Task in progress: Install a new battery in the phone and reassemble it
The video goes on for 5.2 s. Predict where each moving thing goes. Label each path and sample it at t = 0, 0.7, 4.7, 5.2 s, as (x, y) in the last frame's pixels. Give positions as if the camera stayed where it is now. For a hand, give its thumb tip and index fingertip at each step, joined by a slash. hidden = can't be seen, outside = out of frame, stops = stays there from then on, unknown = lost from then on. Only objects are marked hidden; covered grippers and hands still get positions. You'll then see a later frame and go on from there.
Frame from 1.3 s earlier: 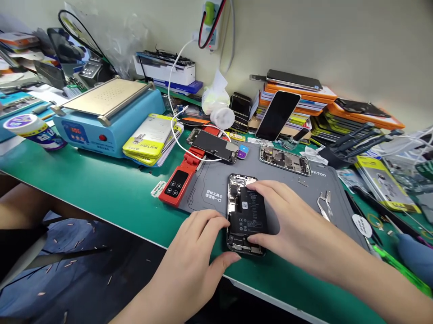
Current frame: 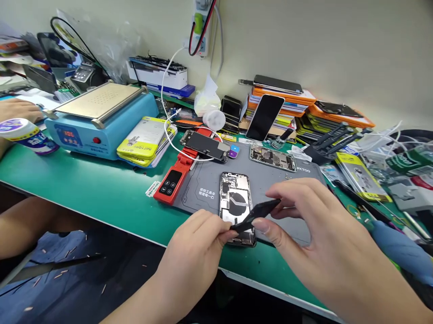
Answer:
black L-shaped phone battery: (256, 214) (245, 207) (265, 239) (251, 212)
left hand: (222, 223)/(227, 239) (222, 234)/(220, 210) (221, 234)/(227, 213) (222, 235)/(221, 234)
right hand: (260, 211)/(264, 195) (253, 188)/(248, 188) unknown

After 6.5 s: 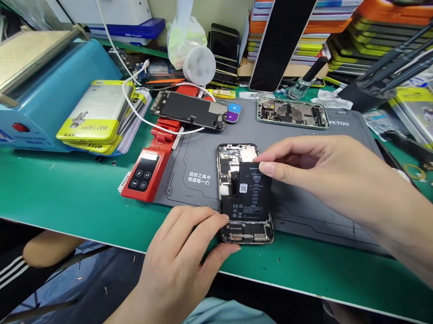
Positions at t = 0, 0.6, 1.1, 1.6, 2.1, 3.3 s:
left hand: (226, 229)/(228, 219) (226, 231)/(226, 216) (227, 230)/(229, 216) (226, 230)/(231, 211) (227, 230)/(231, 205) (231, 235)/(231, 204)

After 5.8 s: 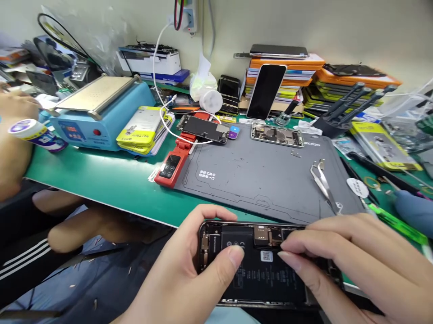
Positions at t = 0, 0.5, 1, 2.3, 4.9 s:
black L-shaped phone battery: (264, 273) (262, 270) (273, 297) outside (272, 298)
opened black phone body: (269, 265) (271, 263) (288, 281) (259, 311) (272, 287)
left hand: (251, 246)/(230, 224) (250, 242)/(234, 223) (262, 265)/(230, 254) (262, 283)/(267, 287) (285, 309)/(252, 230)

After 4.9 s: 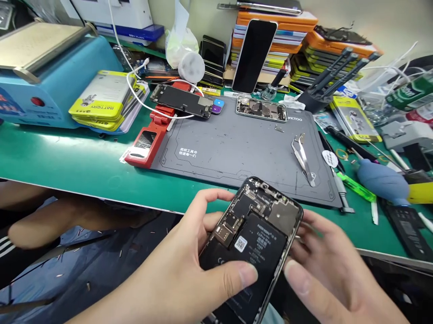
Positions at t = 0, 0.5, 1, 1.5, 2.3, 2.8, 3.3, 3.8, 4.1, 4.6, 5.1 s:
black L-shaped phone battery: (250, 259) (253, 258) (228, 269) (221, 313) (226, 317) (228, 294) hidden hidden hidden hidden (231, 271)
opened black phone body: (250, 250) (252, 250) (233, 260) (227, 292) (228, 297) (230, 276) (246, 229) (252, 230) (252, 228) (251, 219) (232, 250)
left hand: (261, 268)/(234, 202) (252, 269)/(246, 208) (238, 232)/(233, 237) (231, 276)/(240, 269) (237, 283)/(243, 274) (239, 245)/(232, 256) (243, 256)/(233, 251) (245, 261)/(234, 259) (248, 260)/(235, 258) (244, 254)/(234, 249) (239, 233)/(237, 240)

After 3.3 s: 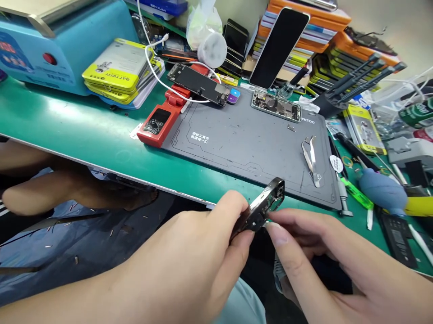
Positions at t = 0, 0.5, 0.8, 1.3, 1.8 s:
opened black phone body: (256, 216) (265, 216) (265, 214) (265, 206) (244, 232)
left hand: (251, 240)/(241, 235) (256, 243)/(243, 241) (258, 243)/(244, 240) (255, 237)/(244, 232) (253, 217)/(250, 224)
right hand: (276, 225)/(270, 217) (275, 225)/(268, 226) (275, 229)/(269, 226) (268, 221)/(266, 228) (277, 218)/(268, 209)

